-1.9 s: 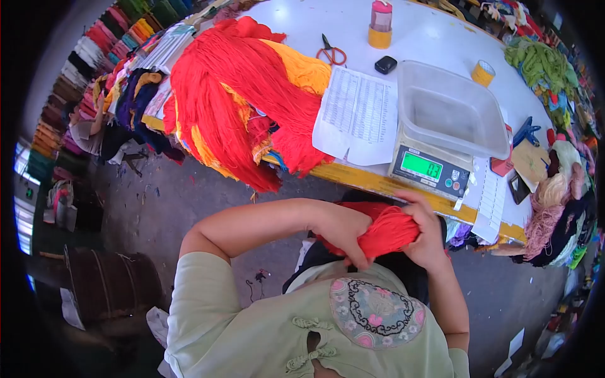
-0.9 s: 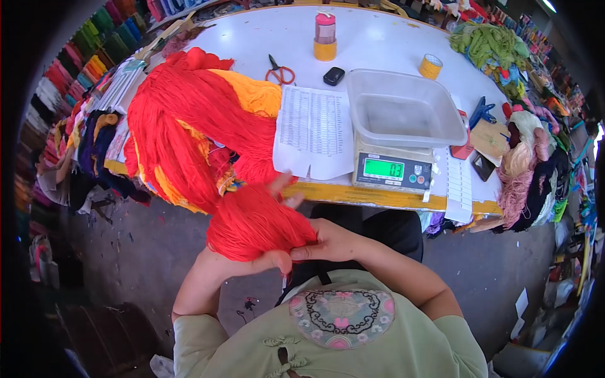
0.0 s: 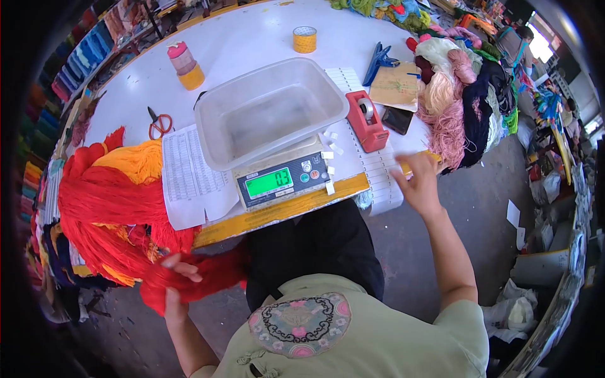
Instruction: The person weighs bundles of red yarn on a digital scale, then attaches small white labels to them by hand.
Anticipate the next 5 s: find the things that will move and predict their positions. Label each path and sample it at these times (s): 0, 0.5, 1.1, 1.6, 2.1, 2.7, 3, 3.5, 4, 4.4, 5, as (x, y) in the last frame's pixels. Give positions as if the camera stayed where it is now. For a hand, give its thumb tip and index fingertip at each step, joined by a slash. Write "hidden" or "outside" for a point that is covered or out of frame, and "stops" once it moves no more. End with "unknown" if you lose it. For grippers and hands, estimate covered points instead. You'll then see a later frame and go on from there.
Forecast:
large red yarn hank: (184, 281) (182, 280) (172, 306) (194, 259) (197, 273) (164, 288) (136, 301) (145, 305) (183, 305) (211, 292) (213, 296)
red tape dispenser: (366, 121) (367, 131) (345, 77) stops
long white label sheet: (380, 173) (366, 162) stops
thin red yarn bundle: hidden hidden hidden hidden hidden (369, 228) (360, 251) (292, 134) (229, 122) (238, 126) (243, 125)
left hand: (171, 290)/(174, 254) (180, 278)/(181, 261) (198, 321)/(170, 270) (196, 258)/(219, 210) (220, 269)/(230, 259) (96, 282)/(97, 283) (100, 299)/(101, 294) (152, 302)/(166, 294) (208, 309)/(218, 309) (246, 297)/(253, 298) (246, 298)/(254, 301)
right hand: (392, 177)/(399, 155) (370, 156)/(386, 124) (346, 93)/(360, 75) (232, 249)/(227, 238) (235, 255)/(232, 248) (455, 203)/(453, 209) (442, 226)/(442, 234) unknown

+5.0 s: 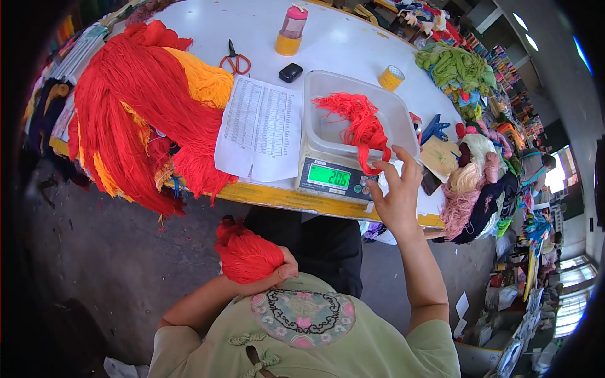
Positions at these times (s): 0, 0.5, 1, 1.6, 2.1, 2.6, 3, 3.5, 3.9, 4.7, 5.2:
large red yarn hank: (248, 255) (245, 247) (324, 253) (311, 246) (308, 247) (305, 241) (300, 244) (287, 234) (282, 237) (213, 222) (248, 219)
thin red yarn bundle: (362, 123) (416, 143) (378, 274) (368, 265) (367, 266) (362, 258) (345, 253) (342, 253) (339, 248) (297, 254) (297, 254)
small white label: hidden hidden hidden hidden (406, 209) (410, 217) (328, 238) (329, 255) (329, 241) (307, 255) (307, 255)
left hand: (294, 269)/(292, 275) (286, 253)/(288, 247) (368, 288)/(385, 262) (347, 258)/(354, 245) (343, 259)/(352, 247) (346, 247)/(347, 223) (340, 249)/(349, 210) (329, 252)/(321, 255) (329, 240)/(327, 240) (204, 241)/(254, 182) (292, 230)/(292, 194)
right hand: (374, 184)/(380, 165) (499, 199)/(505, 197) (368, 280)/(378, 277) (413, 217)/(416, 209) (413, 215)/(416, 209) (413, 221)/(416, 221) (345, 240)/(345, 235) (335, 253)/(340, 244) (330, 249)/(338, 228) (328, 249)/(329, 239) (301, 223)/(306, 219)

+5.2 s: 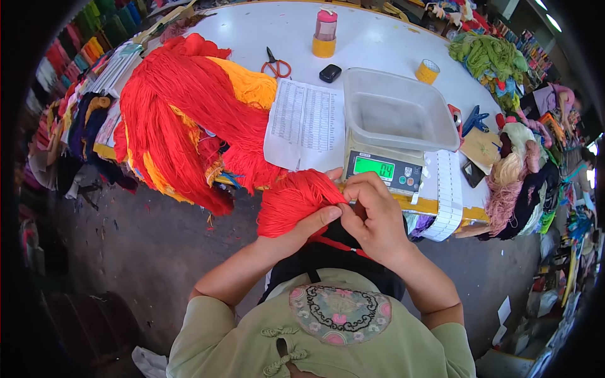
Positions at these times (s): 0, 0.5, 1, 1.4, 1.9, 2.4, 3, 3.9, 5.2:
large red yarn hank: (295, 201) (301, 202) (210, 200) (156, 214) (198, 189) (260, 179) (264, 209) (321, 236) (335, 220)
thin red yarn bundle: hidden hidden (369, 247) (395, 272) (466, 191) (407, 93) (395, 123) (350, 198) (351, 167)
left hand: (336, 210)/(336, 179) (340, 209)/(343, 181) (146, 160)/(148, 154) (89, 169)/(91, 166) (234, 159)/(242, 151) (287, 165)/(287, 167) (293, 198)/(293, 200) (355, 250)/(368, 225) (376, 232)/(378, 196)
right hand: (345, 205)/(349, 200) (345, 203)/(345, 197) (430, 250)/(428, 261) (473, 261)/(471, 268) unknown

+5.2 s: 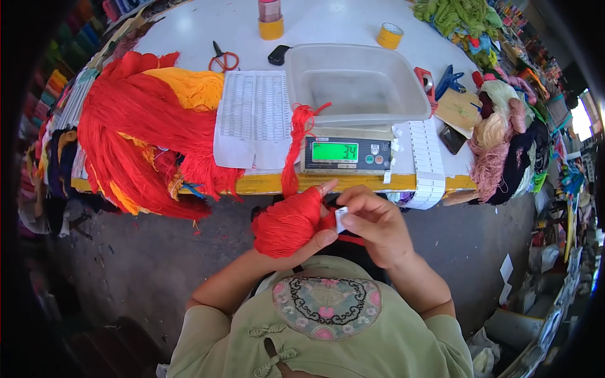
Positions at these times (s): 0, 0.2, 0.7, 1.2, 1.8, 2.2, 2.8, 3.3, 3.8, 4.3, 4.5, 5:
large red yarn hank: (286, 225) (272, 228) (265, 219) (258, 223) (167, 220) (184, 216) (228, 203) (198, 219) (138, 233) (123, 233) (122, 211) (210, 186)
thin red yarn bundle: (293, 165) (287, 168) (277, 177) (279, 174) (314, 239) (310, 242) stops
thin red yarn bundle: hidden hidden hidden hidden hidden hidden hidden (317, 223) (395, 243) (390, 236) (389, 250) (428, 46)
small white label: (341, 219) (320, 209) (331, 236) (329, 219) (330, 242) stops
left hand: (334, 232)/(333, 190) (313, 228)/(310, 184) (311, 229)/(302, 246) (307, 220)/(306, 213) (165, 210)/(172, 215) (182, 237)/(240, 161) (273, 213)/(283, 182) (204, 232)/(206, 239) (67, 218)/(68, 215) (73, 219)/(75, 214) (86, 204)/(92, 196) (230, 165)/(239, 170)
right hand: (345, 221)/(348, 216) (316, 217)/(314, 204) (320, 233)/(320, 227) (319, 231)/(319, 204) (419, 245)/(421, 245) (299, 224)/(296, 202) (288, 194)/(289, 193) (371, 210)/(366, 223) (462, 232)/(460, 239) (451, 245)/(452, 254) (478, 252)/(475, 261) unknown

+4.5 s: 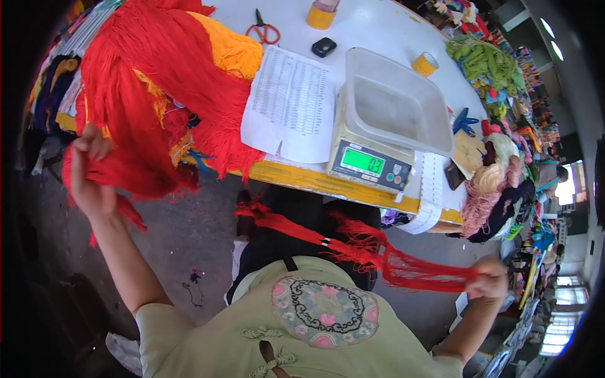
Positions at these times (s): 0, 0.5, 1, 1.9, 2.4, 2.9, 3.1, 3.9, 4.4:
large red yarn hank: (118, 170) (228, 163) (200, 219) (160, 309) (232, 250) (355, 257) (343, 247) stops
thin red yarn bundle: (406, 266) (481, 102) (389, 110) (392, 115) (494, 183) (415, 305) (408, 270) (402, 277) (415, 281)
small white label: hidden hidden hidden hidden hidden hidden hidden (421, 222) (373, 237)
left hand: (73, 150)/(84, 141) (258, 146)/(264, 154) (228, 223)/(244, 217) outside (276, 277)/(297, 250) (401, 290)/(424, 256) (384, 263)/(394, 244) (382, 255)/(388, 223) (372, 259)/(386, 217)

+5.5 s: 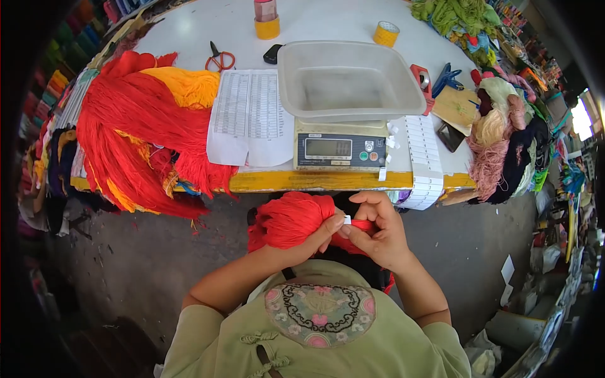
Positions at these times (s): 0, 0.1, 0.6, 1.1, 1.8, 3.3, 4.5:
large red yarn hank: (291, 220) (294, 219) (195, 204) (175, 207) (230, 193) (175, 204) (167, 213)
thin red yarn bundle: (359, 232) (357, 230) (307, 245) (309, 238) (305, 241) stops
thin red yarn bundle: hidden hidden hidden hidden (277, 172) (474, 103) (321, 99)
small white label: (346, 220) (346, 217) (301, 237) (338, 233) hidden (327, 238) (327, 238)
left hand: (340, 220)/(341, 230) (342, 216)/(344, 220) (181, 213)/(209, 216) (174, 197)/(189, 177) (281, 194)/(284, 179) (204, 153)/(210, 156) (170, 193)/(184, 186)
right hand: (346, 228)/(354, 200) (345, 227)/(353, 195) (418, 241)/(418, 248) (382, 244)/(386, 234) (287, 198)/(286, 195) unknown

